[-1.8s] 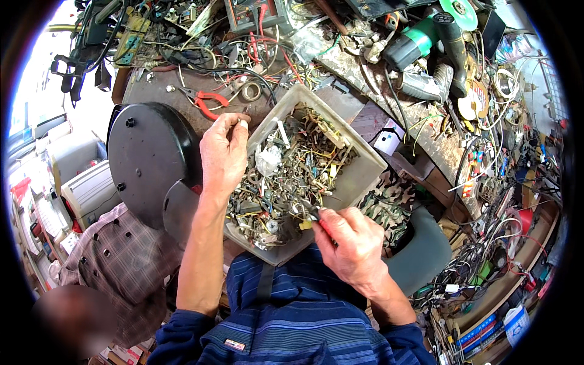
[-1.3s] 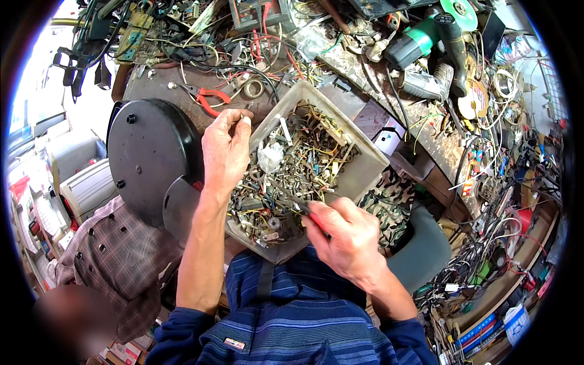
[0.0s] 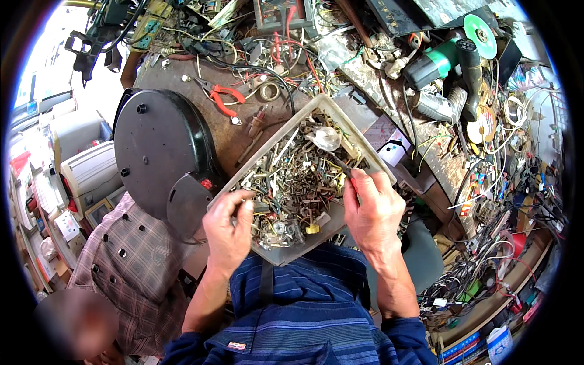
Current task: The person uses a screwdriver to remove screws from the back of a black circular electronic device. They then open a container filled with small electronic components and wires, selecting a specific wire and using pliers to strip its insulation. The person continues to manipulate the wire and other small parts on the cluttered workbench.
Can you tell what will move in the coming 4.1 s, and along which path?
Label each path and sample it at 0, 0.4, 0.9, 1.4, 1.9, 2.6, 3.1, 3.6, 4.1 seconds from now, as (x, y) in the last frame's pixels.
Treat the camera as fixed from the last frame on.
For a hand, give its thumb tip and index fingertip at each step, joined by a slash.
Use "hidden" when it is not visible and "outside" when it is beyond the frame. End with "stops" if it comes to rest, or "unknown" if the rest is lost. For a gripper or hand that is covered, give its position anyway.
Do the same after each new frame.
red-handled screwdriver: (346, 170) (318, 198) (363, 181) (355, 182) (345, 190) (352, 193) (341, 192) (323, 203) (323, 210)
left hand: (248, 201)/(248, 195) (269, 212)/(269, 203) (267, 209)/(265, 201) (268, 210)/(267, 200) (263, 206)/(263, 195) (260, 207)/(264, 196) stops
right hand: (348, 181)/(354, 171) (323, 211)/(329, 201) (361, 191)/(370, 181) (355, 190)/(362, 180) (347, 198)/(354, 190) (354, 203)/(360, 193) (345, 200)/(350, 190) (330, 211)/(334, 199) (327, 222)/(329, 210)

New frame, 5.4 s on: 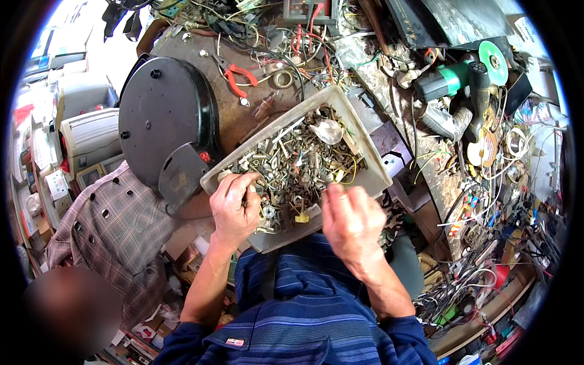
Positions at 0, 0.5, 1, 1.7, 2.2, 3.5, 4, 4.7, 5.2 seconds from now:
red-handled screwdriver: (328, 187) (310, 201) (333, 197) (319, 209) (327, 205) (320, 188) (308, 197) (319, 189) (332, 214)
left hand: (249, 186)/(254, 175) (247, 191)/(254, 176) (244, 189)/(250, 176) (239, 193)/(249, 179) stops
right hand: (330, 194)/(335, 186) (312, 209)/(318, 199) (334, 207)/(342, 196) (324, 221)/(328, 210) (329, 215)/(337, 203) (322, 198)/(328, 189) (312, 208)/(315, 197) (321, 197)/(329, 187) (333, 223)/(342, 213)

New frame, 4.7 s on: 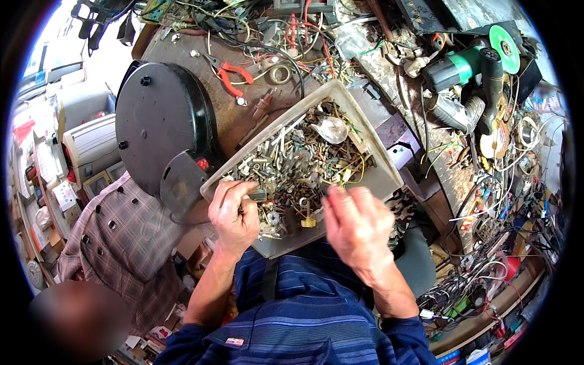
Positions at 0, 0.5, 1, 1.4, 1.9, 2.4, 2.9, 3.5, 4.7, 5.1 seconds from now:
red-handled screwdriver: (325, 192) (340, 217) (330, 206) (321, 210) (316, 186) (326, 197) (355, 198) (326, 184) (329, 212) (353, 171)
left hand: (240, 196)/(249, 185) (242, 196)/(250, 184) (241, 197)/(250, 181) (242, 198)/(250, 182) (245, 197)/(252, 182) (244, 195)/(252, 183) (249, 182)/(257, 163) (219, 185)/(223, 170) (252, 180)/(255, 167) (249, 182)/(251, 165)
right hand: (328, 200)/(335, 190) (342, 227)/(350, 217) (334, 216)/(342, 206) (325, 222)/(333, 210) (321, 199)/(325, 191) (328, 209)/(335, 201) (354, 209)/(363, 200) (328, 191)/(333, 180) (332, 220)/(339, 212) (353, 183)/(363, 171)

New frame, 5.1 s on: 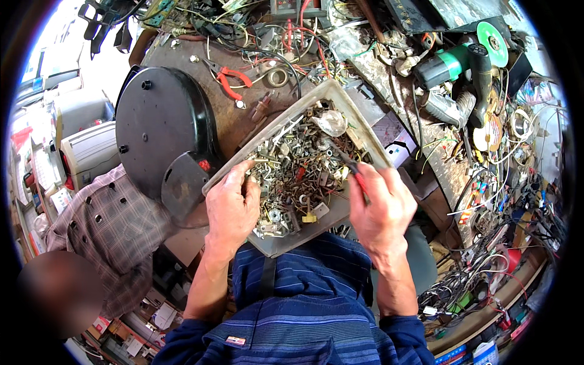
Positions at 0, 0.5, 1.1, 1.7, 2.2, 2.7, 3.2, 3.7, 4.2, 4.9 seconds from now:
red-handled screwdriver: (351, 166) (338, 211) (336, 187) (308, 192) (308, 192) (313, 192) (335, 189) (316, 187) (306, 181) (305, 188)
small metal screw: hidden hidden hidden hidden hidden hidden (265, 159) (281, 168) (298, 177) hidden
left hand: (250, 181)/(251, 164) (246, 183)/(250, 172) (250, 182)/(252, 171) (272, 180)/(271, 164) (271, 168)/(266, 164) (266, 170)/(257, 168) (263, 163)/(265, 168) (275, 171)/(279, 168) (293, 180)/(294, 174) (261, 186)/(264, 171)
right hand: (351, 177)/(360, 166) (342, 222)/(348, 210) (338, 197)/(345, 185) (310, 203)/(314, 191) (311, 202)/(314, 193) (310, 202)/(316, 193) (334, 200)/(344, 186) (322, 196)/(327, 183) (302, 190)/(306, 179) (308, 198)/(311, 190)

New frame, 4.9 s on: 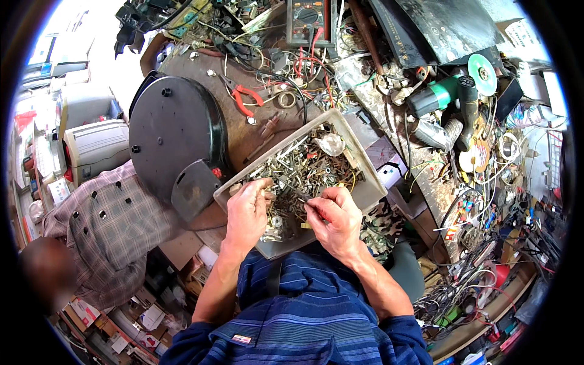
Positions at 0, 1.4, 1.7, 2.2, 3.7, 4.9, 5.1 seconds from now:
red-handled screwdriver: (306, 198) (344, 195) (345, 195) (313, 209) (230, 246) (230, 209) (219, 201)
small metal screw: hidden (284, 183) (265, 187) (248, 217) (202, 242) (199, 216) (199, 216)
left hand: (266, 194)/(270, 181) (265, 187)/(272, 181) (254, 192)/(255, 187) (237, 223)/(236, 215) (203, 246)/(199, 242) (200, 217)/(193, 214) (201, 218)/(194, 215)
right hand: (307, 207)/(311, 200) (358, 203)/(360, 192) (355, 205)/(359, 190) (324, 219)/(325, 201) (234, 250)/(236, 240) (236, 210)/(237, 202) (225, 203)/(223, 192)

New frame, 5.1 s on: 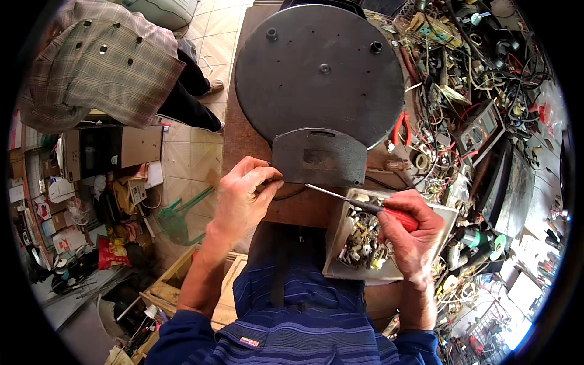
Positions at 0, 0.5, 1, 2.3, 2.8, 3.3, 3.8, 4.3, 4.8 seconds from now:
red-handled screwdriver: (367, 207) (423, 144) (404, 260) (383, 273) (305, 191) (299, 172) (296, 174) (288, 172) (285, 160)
small metal screw: (281, 180) (287, 171) (279, 142) (280, 157) (287, 150) (285, 149) stops
left hand: (278, 183)/(277, 175) (278, 172)/(281, 167) (274, 145)/(273, 137) (269, 162)/(275, 147) (280, 158)/(282, 143) (282, 159)/(282, 144) (281, 157)/(281, 142) stops
right hand: (378, 217)/(383, 205) (442, 161)/(444, 145) (409, 268)/(417, 271) (392, 286)/(415, 284) (313, 206)/(322, 166) (305, 183)/(308, 143) (306, 187)/(304, 146) (277, 175)/(292, 148) (269, 160)/(288, 132)

